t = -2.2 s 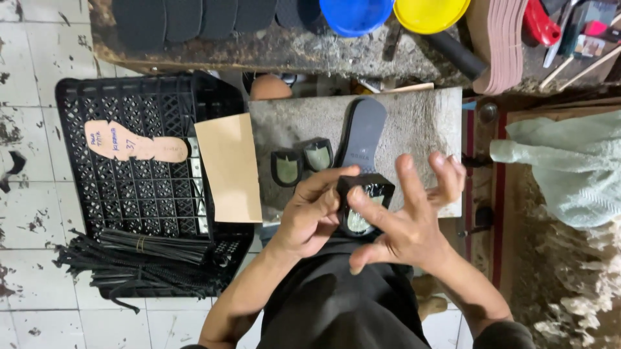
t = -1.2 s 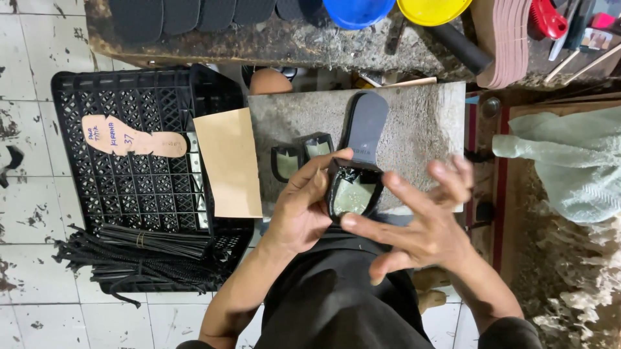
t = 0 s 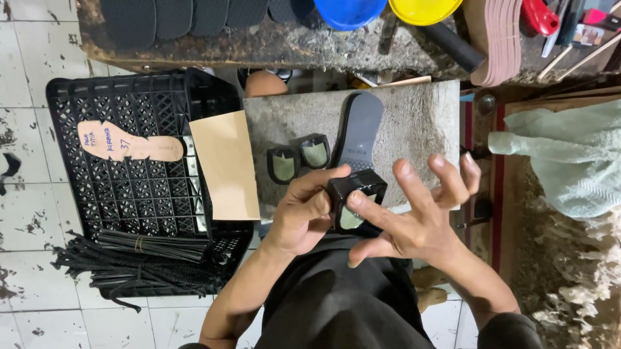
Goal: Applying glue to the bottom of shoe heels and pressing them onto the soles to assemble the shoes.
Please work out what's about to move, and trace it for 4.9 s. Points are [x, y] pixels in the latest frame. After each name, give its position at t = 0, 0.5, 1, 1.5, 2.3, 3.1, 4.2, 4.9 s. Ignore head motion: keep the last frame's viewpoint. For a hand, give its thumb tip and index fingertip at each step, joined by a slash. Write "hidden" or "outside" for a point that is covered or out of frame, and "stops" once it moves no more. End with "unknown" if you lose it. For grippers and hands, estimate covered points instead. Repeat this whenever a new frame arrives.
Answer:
black block heel: [357, 200] [354, 209] [419, 164] [425, 159] [375, 185] [370, 186] [366, 184] [361, 181]
black rubber sole: [359, 142] [359, 142] [365, 163] [369, 156] [359, 224] [363, 224] [361, 223] [358, 223]
left hand: [325, 198]/[343, 170] [350, 218]/[365, 155] [381, 149]/[358, 123] [385, 159]/[357, 115] [339, 181]/[359, 163] [346, 190]/[364, 169] [337, 185]/[361, 169] [331, 181]/[354, 168]
right hand: [349, 271]/[352, 197] [382, 216]/[359, 151] [448, 182]/[454, 99] [451, 180]/[463, 102] [366, 217]/[449, 169] [364, 217]/[445, 175] [368, 222]/[455, 175] [384, 217]/[452, 147]

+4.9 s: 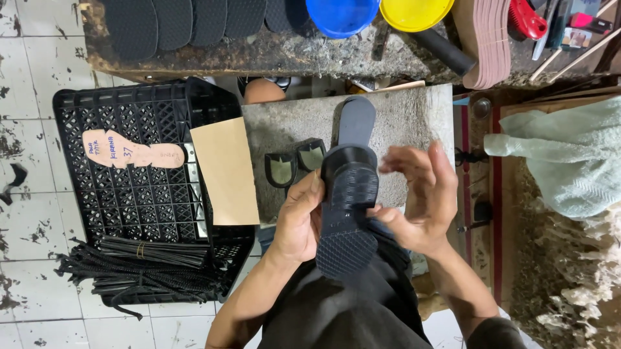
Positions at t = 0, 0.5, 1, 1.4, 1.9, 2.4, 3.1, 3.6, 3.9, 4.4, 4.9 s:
black block heel: [351, 180] [357, 178] [353, 174] [346, 151] [350, 151] [363, 174] [387, 94] outside hidden hidden hidden
black rubber sole: [346, 219] [351, 214] [348, 213] [345, 203] [348, 199] [354, 210] [370, 148] outside outside outside outside
left hand: [323, 181]/[346, 168] [358, 212]/[349, 168] [352, 200]/[346, 172] [345, 162]/[340, 148] [351, 169]/[344, 151] [358, 204]/[350, 174] [385, 118]/[368, 76] outside outside outside outside
right hand: [374, 215]/[436, 144] [373, 203]/[410, 127] [367, 201]/[402, 122] [375, 158]/[379, 110] [367, 172]/[387, 110] [378, 205]/[415, 126] [395, 123]/[449, 44] outside outside outside unknown

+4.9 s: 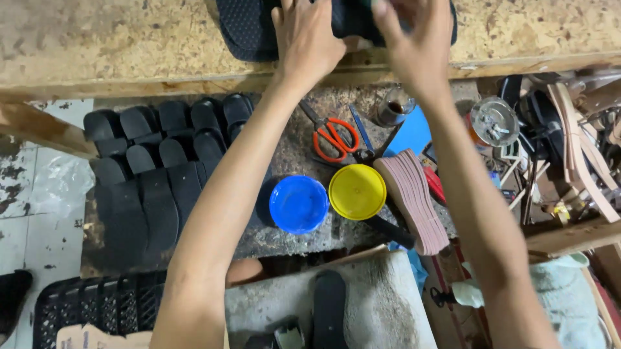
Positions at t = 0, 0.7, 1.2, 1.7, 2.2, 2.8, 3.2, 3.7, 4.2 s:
black block heel: [260, 343] [260, 343] outside outside outside outside outside outside outside
left hand: [358, 36]/outside [301, 337]/[292, 306] outside outside outside outside outside outside outside

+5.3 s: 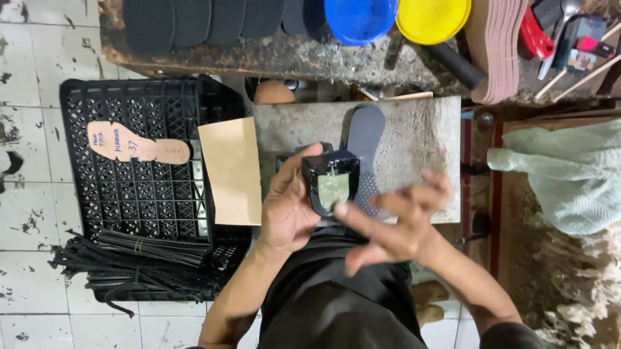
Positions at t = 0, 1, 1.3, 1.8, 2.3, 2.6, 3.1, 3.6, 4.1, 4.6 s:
black block heel: [332, 182] [341, 196] [351, 200] [350, 196] [440, 164] [446, 156] [456, 162] [396, 179] [389, 179] [384, 179]
black rubber sole: [365, 155] [365, 155] [365, 155] [365, 155] [372, 166] [369, 167] [393, 169] [371, 198] [381, 210] [386, 209]
left hand: [304, 178]/[320, 147] [312, 182]/[334, 158] [322, 190]/[341, 167] [329, 185]/[348, 149] [371, 133]/[372, 134] [382, 148]/[347, 125] [394, 151]/[395, 139] [344, 159]/[357, 143] [351, 183]/[377, 174] [349, 183]/[377, 177]
right hand: [345, 263]/[336, 202] [342, 276]/[342, 204] [343, 264]/[347, 183] [404, 186]/[392, 144] [476, 181]/[446, 101] [481, 161]/[457, 97] [491, 167]/[476, 105] [390, 208]/[479, 154] [380, 208]/[470, 179] [373, 209]/[460, 176]

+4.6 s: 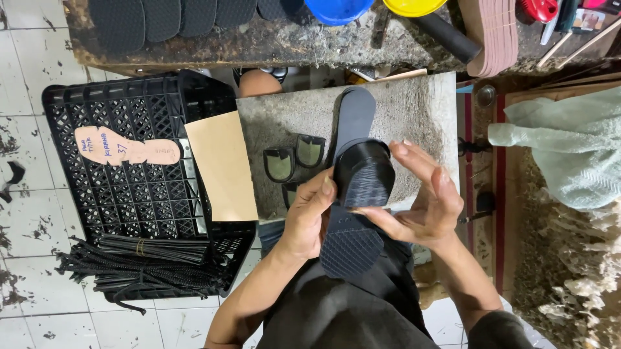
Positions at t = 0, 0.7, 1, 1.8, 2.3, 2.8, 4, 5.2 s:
black block heel: [365, 175] [365, 183] [364, 179] [356, 179] [352, 169] [349, 142] [366, 150] hidden
black rubber sole: [353, 218] [355, 222] [354, 218] [350, 218] [346, 213] [347, 196] [358, 192] hidden
left hand: [329, 182]/[359, 173] [333, 185]/[357, 167] [336, 184]/[358, 166] [351, 210]/[345, 189] [347, 192]/[344, 175] [348, 152]/[341, 145] [357, 179]/[350, 154] unknown
right hand: [357, 207]/[440, 172] [363, 222]/[452, 175] [381, 204]/[417, 125] [373, 206]/[409, 121] [370, 189]/[399, 109] [364, 158]/[381, 97] [382, 184]/[426, 86] unknown

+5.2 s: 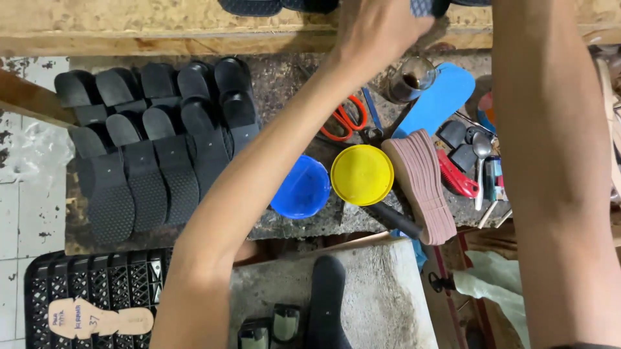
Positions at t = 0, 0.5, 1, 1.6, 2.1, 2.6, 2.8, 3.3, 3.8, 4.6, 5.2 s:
black block heel: [285, 323] [285, 323] [285, 323] [286, 315] outside outside outside outside outside outside outside

